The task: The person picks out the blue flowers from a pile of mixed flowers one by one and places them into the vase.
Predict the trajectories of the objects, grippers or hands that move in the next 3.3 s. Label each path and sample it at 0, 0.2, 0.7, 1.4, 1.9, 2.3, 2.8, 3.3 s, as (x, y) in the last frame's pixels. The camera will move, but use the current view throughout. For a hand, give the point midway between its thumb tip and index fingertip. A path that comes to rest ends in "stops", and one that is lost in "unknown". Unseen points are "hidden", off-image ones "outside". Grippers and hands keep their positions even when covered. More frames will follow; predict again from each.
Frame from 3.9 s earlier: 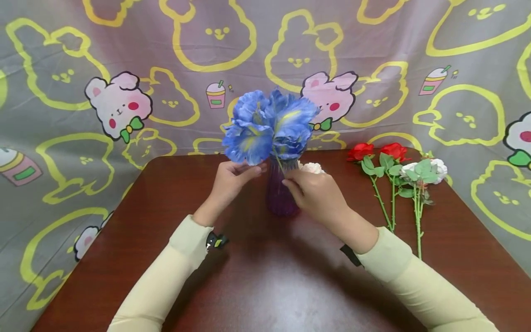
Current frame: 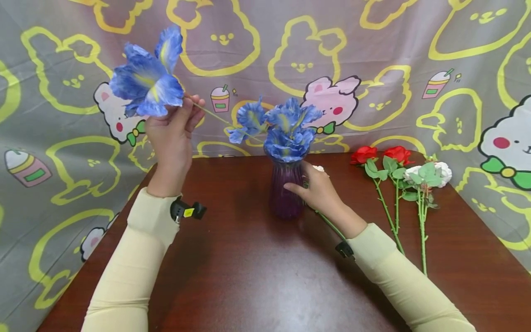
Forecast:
blue iris flower: (153, 86) (159, 86) (186, 102) (231, 123) (242, 126) (248, 128) (250, 131) hidden
left hand: (189, 96) (193, 97) (216, 112) (247, 134) (256, 144) (261, 146) (260, 152) unknown

